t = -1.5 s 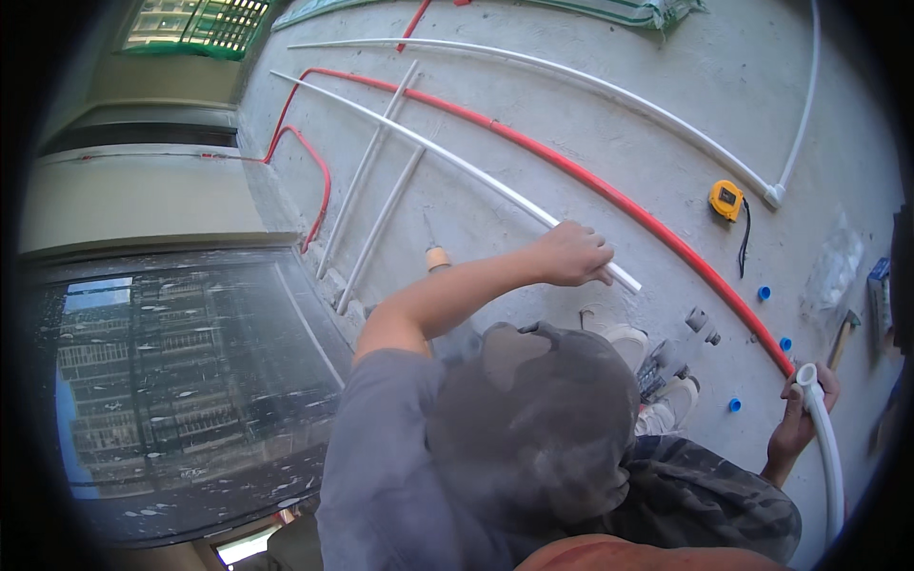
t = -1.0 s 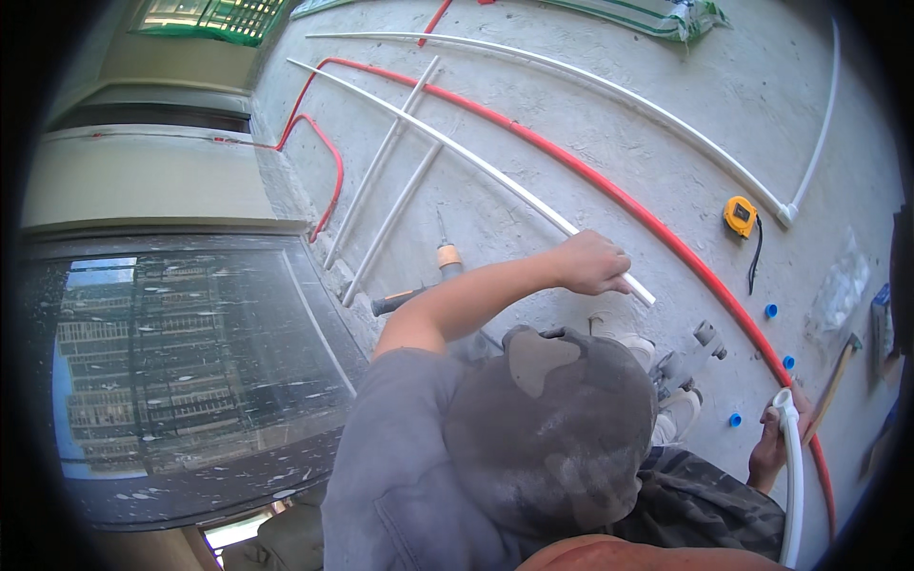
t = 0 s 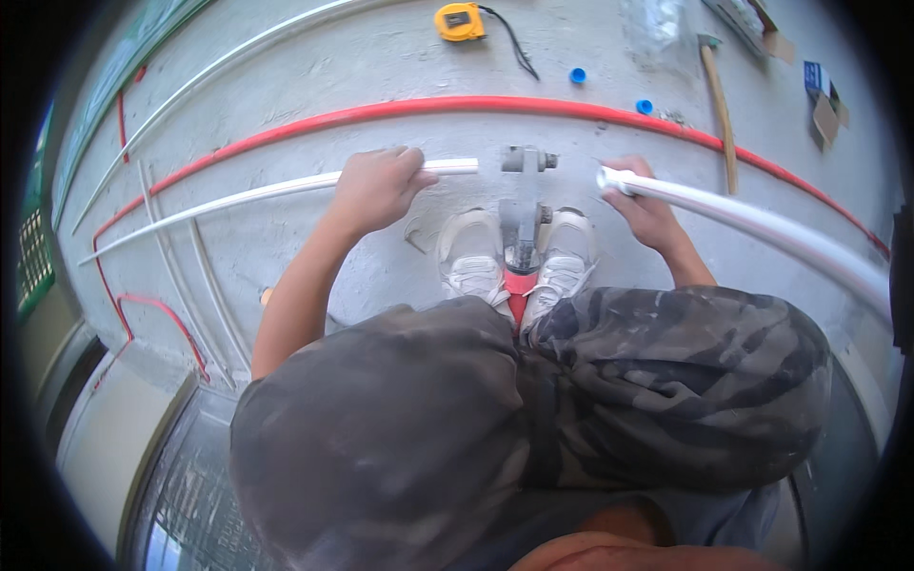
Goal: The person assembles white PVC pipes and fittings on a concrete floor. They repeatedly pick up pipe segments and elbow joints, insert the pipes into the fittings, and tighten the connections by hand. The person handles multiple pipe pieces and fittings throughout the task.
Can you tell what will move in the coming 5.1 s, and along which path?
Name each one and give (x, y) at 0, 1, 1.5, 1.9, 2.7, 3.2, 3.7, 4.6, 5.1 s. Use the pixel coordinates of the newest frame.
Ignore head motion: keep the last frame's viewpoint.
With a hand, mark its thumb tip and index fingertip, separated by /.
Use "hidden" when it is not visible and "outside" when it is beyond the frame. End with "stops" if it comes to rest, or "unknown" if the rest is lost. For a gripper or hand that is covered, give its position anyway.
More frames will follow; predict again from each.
long straight white pipe: (271, 190) (305, 169) (312, 163) (317, 161) (314, 166) (319, 166) (307, 169) stops
white pipe with elbow fitting: (757, 221) (728, 127) (724, 158) (726, 162) (734, 151) (742, 166) (732, 141) (721, 90) (717, 92)
left hand: (433, 176)/(407, 174) (458, 174)/(435, 170) (459, 180)/(437, 175) (462, 177)/(440, 173) (468, 179)/(448, 177) (468, 183)/(449, 176) (473, 178)/(452, 177) stops
right hand: (606, 195)/(603, 167) (559, 188)/(556, 165) stops

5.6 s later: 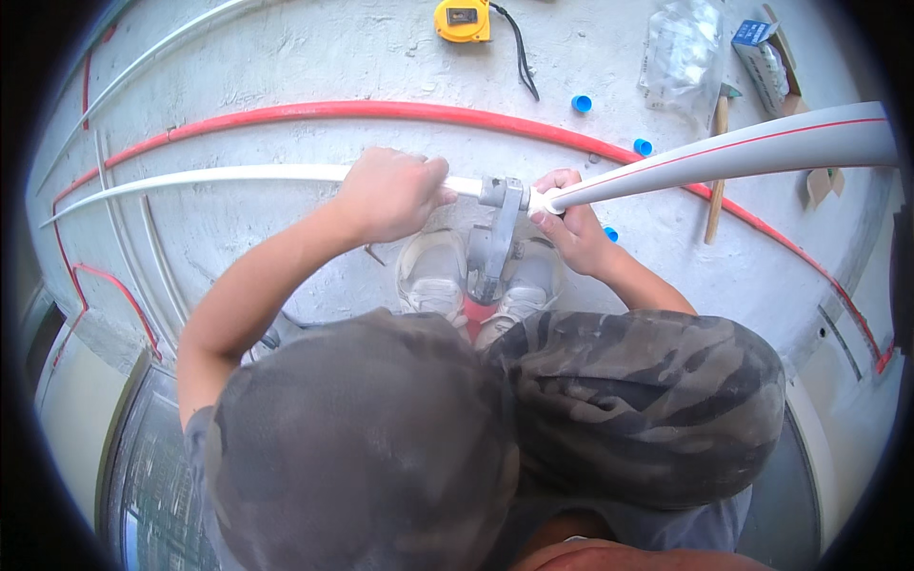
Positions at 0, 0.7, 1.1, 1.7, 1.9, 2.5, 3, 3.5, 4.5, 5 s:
long straight white pipe: (263, 171) (231, 179) (268, 181) (329, 234) (327, 239) (332, 237) (337, 231) (332, 231) (329, 233) (361, 257)
white pipe with elbow fitting: (728, 154) (724, 176) (753, 218) (763, 402) (755, 420) (747, 425) (756, 440) (771, 438) (756, 456) (700, 478)
left hand: (446, 196)/(421, 186) (369, 184)/(339, 180) (445, 206)/(408, 193) (531, 270)/(500, 257) (531, 276)/(496, 264) (540, 276)/(503, 266) (546, 277)/(512, 268) (545, 278)/(513, 272) (545, 278)/(516, 270) (359, 281)/(300, 262)
right hand: (530, 216)/(536, 189) (537, 225)/(544, 200) (583, 211)/(593, 194) (606, 286)/(634, 252) (593, 296)/(623, 256) (591, 300)/(622, 257) (587, 300)/(606, 277) (584, 298)/(616, 265) (579, 303)/(612, 260) (600, 310)/(630, 291)

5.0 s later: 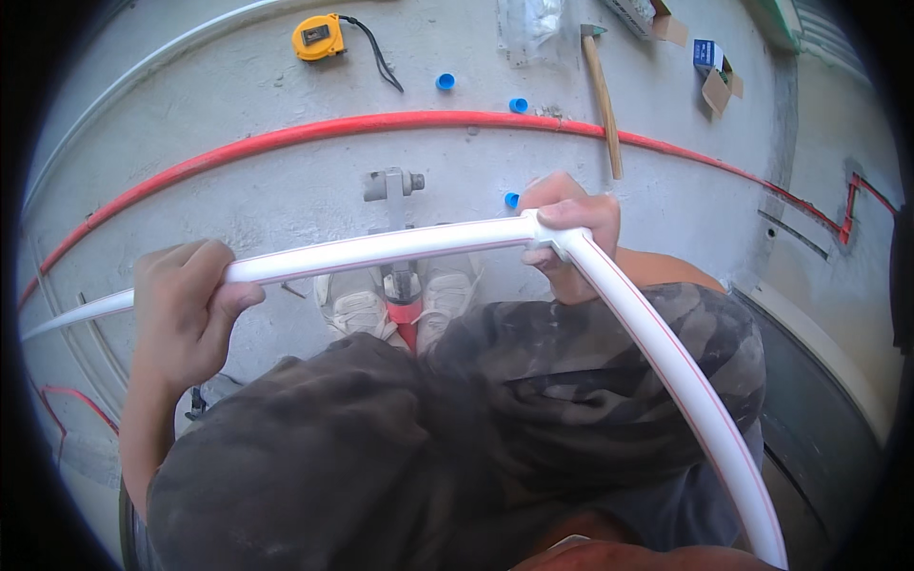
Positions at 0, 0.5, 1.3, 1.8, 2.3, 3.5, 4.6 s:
long straight white pipe: (264, 268) (279, 257) (279, 257) (280, 255) (284, 253) (292, 274) (304, 187)
white pipe with elbow fitting: (693, 393) (716, 363) (711, 308) (696, 279) (700, 301) (693, 394) (737, 180)
left hand: (264, 288)/(213, 289) (279, 273)/(217, 280) (289, 268)/(226, 281) (287, 266)/(229, 281) (295, 266)/(240, 270) (301, 288)/(231, 300) (311, 200)/(254, 215)
right hand: (513, 258)/(532, 224) (526, 249)/(542, 208) (520, 248)/(536, 212) (509, 248)/(528, 210) (517, 242)/(545, 213) (537, 240)/(576, 218) (525, 181)/(547, 153)

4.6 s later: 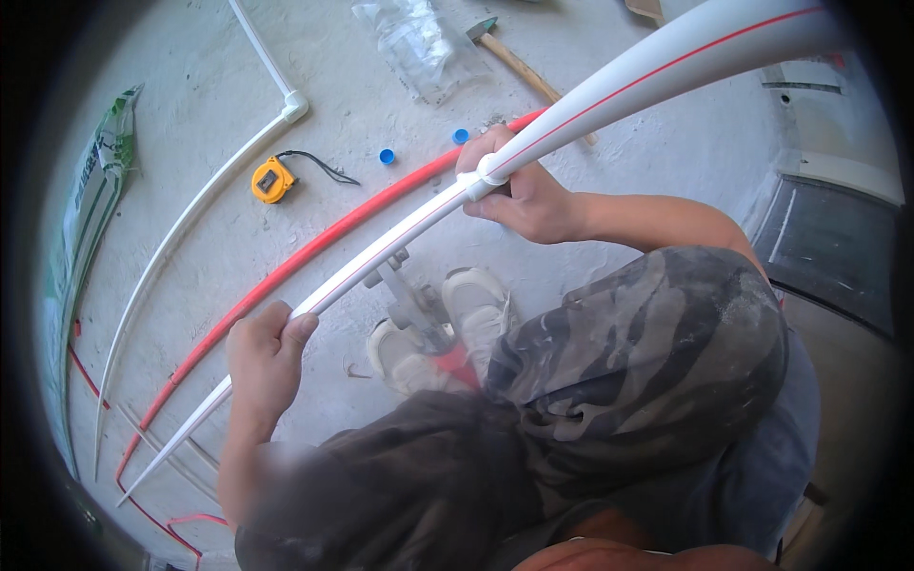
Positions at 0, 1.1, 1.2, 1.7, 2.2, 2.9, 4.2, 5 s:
long straight white pipe: (307, 307) (308, 370) (310, 364) (308, 345) (306, 318) (307, 326) (358, 385) (312, 335)
white pipe with elbow fitting: (657, 69) (694, 331) (691, 340) (708, 329) (556, 66) (653, 92) (709, 318) (716, 190)
left hand: (315, 315)/(283, 342) (315, 379)/(274, 391) (316, 375)/(277, 383) (314, 356)/(283, 371) (319, 321)/(287, 349) (327, 326)/(295, 351) (271, 429)/(251, 436) (273, 380)/(255, 393)
right hand: (467, 209)/(465, 177) (503, 233)/(523, 184) (506, 231)/(530, 185) (510, 200)/(508, 167) (489, 202)/(473, 176) (497, 211)/(477, 181) (538, 276)/(528, 230) (507, 215)/(508, 188)

